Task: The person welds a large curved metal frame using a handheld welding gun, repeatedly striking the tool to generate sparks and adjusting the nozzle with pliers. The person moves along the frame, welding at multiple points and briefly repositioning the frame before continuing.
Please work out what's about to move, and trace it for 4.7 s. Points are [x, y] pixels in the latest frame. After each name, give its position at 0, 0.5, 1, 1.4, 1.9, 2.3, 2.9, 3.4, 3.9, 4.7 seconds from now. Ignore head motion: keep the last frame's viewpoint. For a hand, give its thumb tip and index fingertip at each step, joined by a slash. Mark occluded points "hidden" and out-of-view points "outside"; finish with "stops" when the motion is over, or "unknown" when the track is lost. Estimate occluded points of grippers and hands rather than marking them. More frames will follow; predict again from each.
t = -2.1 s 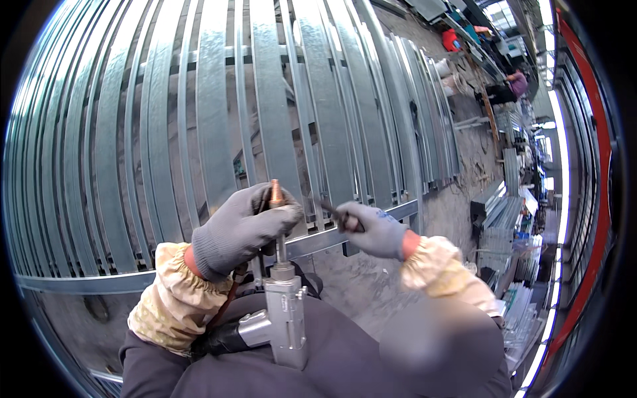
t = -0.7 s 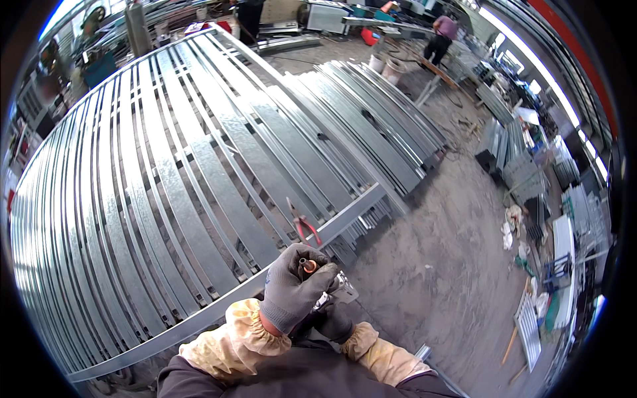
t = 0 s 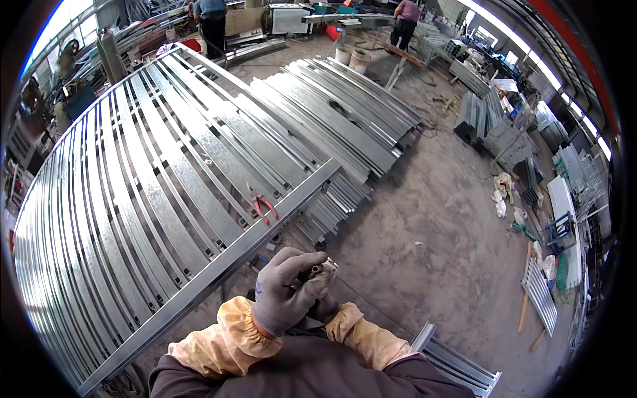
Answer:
silver handheld welding gun with cable: [324, 272] [307, 264] [309, 283] [298, 272] [283, 271] [280, 271] stops
left hand: [322, 275]/[319, 256] [285, 228]/[290, 224] [302, 249]/[306, 243] [272, 303]/[274, 291] [269, 305]/[266, 298] [267, 306]/[265, 300] [264, 309]/[261, 304] stops
right hand: [328, 288]/[295, 268] [298, 284]/[284, 270] [285, 282]/[290, 279] [281, 269]/[291, 268] [268, 265]/[284, 262] [267, 265]/[278, 260] stops

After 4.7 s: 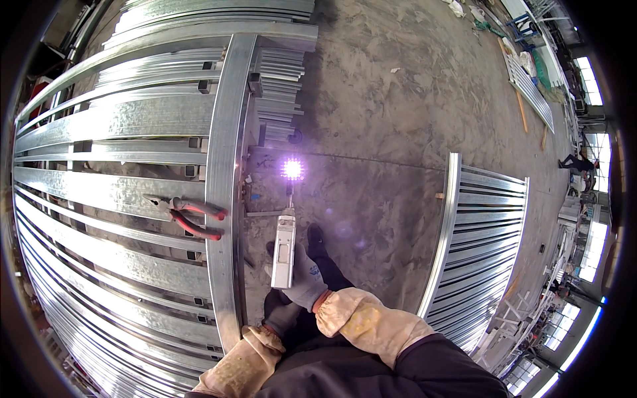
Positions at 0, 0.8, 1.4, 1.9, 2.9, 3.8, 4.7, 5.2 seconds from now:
silver handheld welding gun with cable: [284, 251] [289, 253] [294, 251] [311, 261] outside hidden hidden outside
red-handled pliers: [183, 212] [183, 212] [183, 212] [183, 212] [221, 143] outside outside outside
left hand: [306, 295]/[295, 290] [308, 298]/[296, 284] [312, 292]/[298, 277] [319, 297]/[310, 281] [276, 396]/[266, 394] unknown
right hand: [265, 269]/[280, 246] [268, 274]/[280, 249] [276, 268]/[285, 246] [286, 281]/[292, 263] [238, 156]/[221, 140] outside outside outside

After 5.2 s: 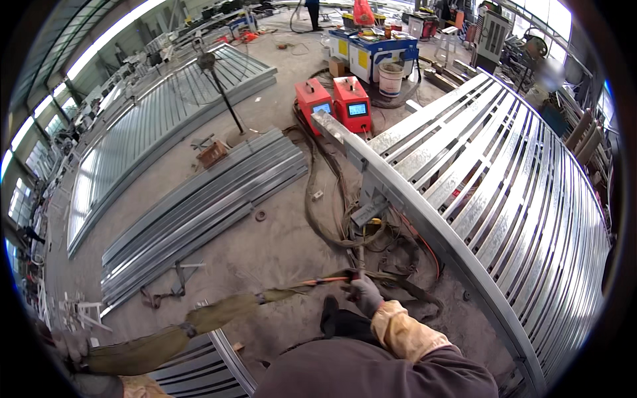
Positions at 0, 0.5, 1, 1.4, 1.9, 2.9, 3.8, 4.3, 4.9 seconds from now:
silver handheld welding gun with cable: hidden [119, 111] [204, 38] [230, 42] [243, 29] [329, 34] [340, 7] outside [336, 8]
red-handled pliers: [356, 273] [343, 193] [331, 132] [340, 132] [345, 140] hidden hidden hidden hidden
right hand: [353, 284]/[349, 274] [316, 188]/[324, 182] [327, 141]/[340, 133] [335, 144]/[348, 133] [338, 151]/[359, 141] [315, 38]/[325, 39] [333, 15]/[340, 11] outside [331, 11]/[333, 10]

